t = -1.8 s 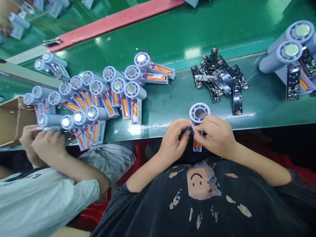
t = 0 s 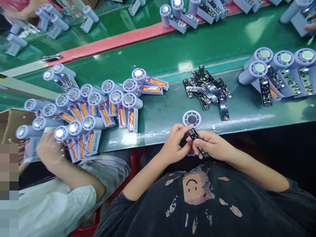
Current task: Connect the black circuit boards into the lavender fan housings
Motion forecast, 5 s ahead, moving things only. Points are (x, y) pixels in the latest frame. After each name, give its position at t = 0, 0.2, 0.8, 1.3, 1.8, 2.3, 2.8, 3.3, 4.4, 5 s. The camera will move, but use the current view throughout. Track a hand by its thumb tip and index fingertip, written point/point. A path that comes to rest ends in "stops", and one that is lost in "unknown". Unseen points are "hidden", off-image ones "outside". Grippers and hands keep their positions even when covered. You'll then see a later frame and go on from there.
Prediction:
black circuit board: (198, 142) (198, 142) (198, 140) (199, 140) (201, 139) (197, 139) (199, 137) stops
left hand: (188, 140)/(195, 127) (192, 134)/(197, 127) (184, 136)/(184, 128) (183, 133)/(183, 131) (187, 136)/(186, 135) (189, 133)/(188, 134) (188, 134)/(186, 135) (187, 132)/(187, 133) (186, 130)/(184, 134) (185, 134)/(186, 135)
right hand: (192, 142)/(191, 146) (190, 146)/(191, 148) (194, 139)/(188, 143) (195, 140)/(190, 142) (197, 138)/(195, 142) (193, 142)/(196, 147) (194, 139)/(198, 145) (197, 138)/(199, 146) (195, 135)/(196, 142) (195, 136)/(199, 144)

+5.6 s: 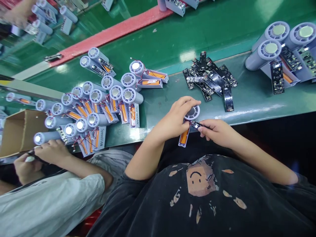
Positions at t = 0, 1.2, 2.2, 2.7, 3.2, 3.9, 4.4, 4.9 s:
lavender fan housing with orange battery: (190, 118) (185, 122) (186, 124) (191, 122) (189, 121) (184, 124) stops
left hand: (184, 121)/(202, 105) (190, 126)/(187, 108) (194, 123)/(192, 117) (189, 126)/(193, 125) (190, 128)/(196, 126) (188, 126)/(191, 121) stops
right hand: (197, 128)/(200, 135) (200, 130)/(197, 123) (197, 126)/(194, 121) (202, 126)/(198, 119) (201, 126)/(197, 120) (197, 127)/(193, 124) (194, 127)/(189, 125) (205, 129)/(202, 115)

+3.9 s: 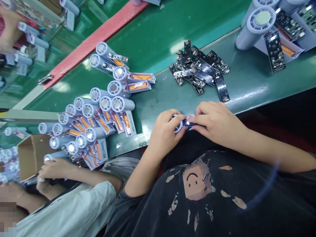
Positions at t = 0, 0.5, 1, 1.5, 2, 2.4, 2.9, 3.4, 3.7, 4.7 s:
black circuit board: (192, 123) (195, 123) (199, 123) (197, 123) (197, 122) (193, 120) (194, 121) (196, 118) (196, 119) (197, 125)
left hand: (184, 125)/(186, 119) (186, 125)/(185, 119) (184, 125)/(186, 120) (187, 125)/(188, 120) (188, 125)/(188, 121) (181, 129)/(179, 110) (182, 127)/(180, 107) (187, 133)/(178, 108) (183, 130)/(176, 109) (183, 131)/(179, 118)
right hand: (193, 125)/(188, 121) (190, 124)/(185, 123) (202, 125)/(196, 111) (206, 124)/(202, 124) (198, 126)/(194, 117) (191, 122)/(187, 117) (187, 123)/(188, 121) (189, 123)/(183, 113) (188, 123)/(186, 117) (190, 126)/(189, 122)

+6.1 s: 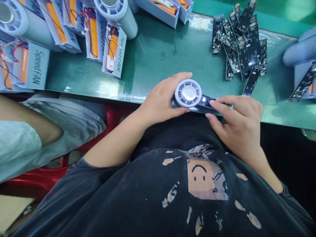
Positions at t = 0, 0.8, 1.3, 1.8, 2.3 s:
lavender fan housing with orange battery: (190, 95) (187, 101) (247, 86) (296, 67) (308, 60)
black circuit board: (212, 103) (209, 108) (262, 103) (298, 84) (313, 75)
left hand: (192, 111)/(193, 76) (188, 110)/(193, 83) (181, 113)/(188, 72) (185, 111)/(194, 95) (191, 113)/(197, 101)
right hand: (213, 114)/(209, 105) (203, 108)/(202, 101) (250, 98)/(252, 90) (291, 85)/(307, 76) (297, 73)/outside

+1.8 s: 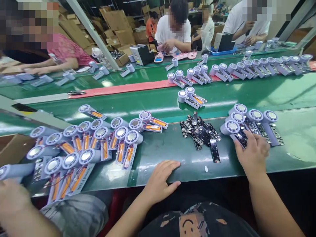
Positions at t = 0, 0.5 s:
lavender fan housing with orange battery: (233, 130) (238, 123)
black circuit board: (242, 138) (248, 130)
right hand: (237, 140)/(244, 132) (238, 131)/(248, 122)

